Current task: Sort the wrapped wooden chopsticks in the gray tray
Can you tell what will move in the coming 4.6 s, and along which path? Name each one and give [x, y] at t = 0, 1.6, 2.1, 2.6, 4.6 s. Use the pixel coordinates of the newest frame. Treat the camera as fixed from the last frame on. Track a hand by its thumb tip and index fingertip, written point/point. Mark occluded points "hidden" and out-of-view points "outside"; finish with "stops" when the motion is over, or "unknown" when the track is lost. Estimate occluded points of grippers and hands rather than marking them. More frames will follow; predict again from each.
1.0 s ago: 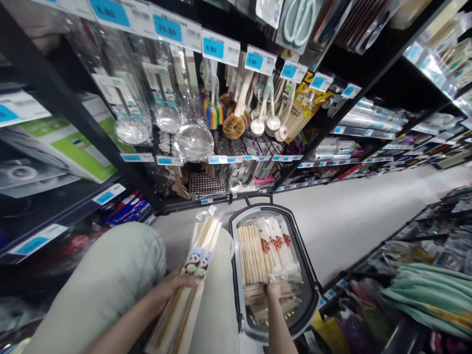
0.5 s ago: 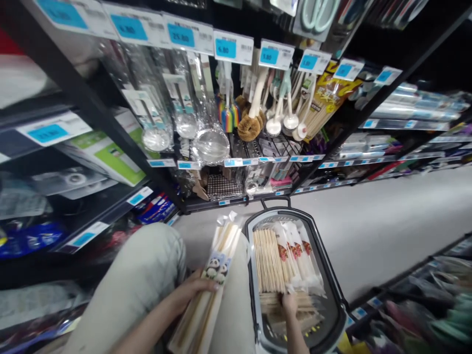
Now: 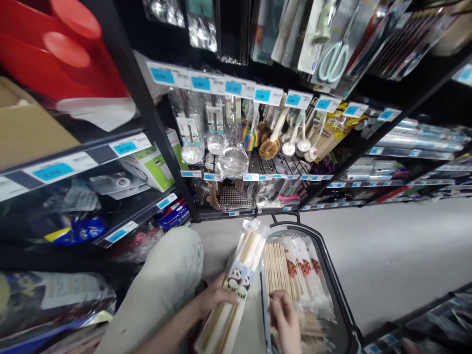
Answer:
bunch of panda-label chopstick packs: [235, 288] [222, 283] [223, 284] [224, 282] [234, 296]
left hand: [239, 302]/[244, 287] [233, 287]/[236, 278] [235, 288]/[237, 279] [234, 287]/[236, 279] [243, 304]/[249, 290]

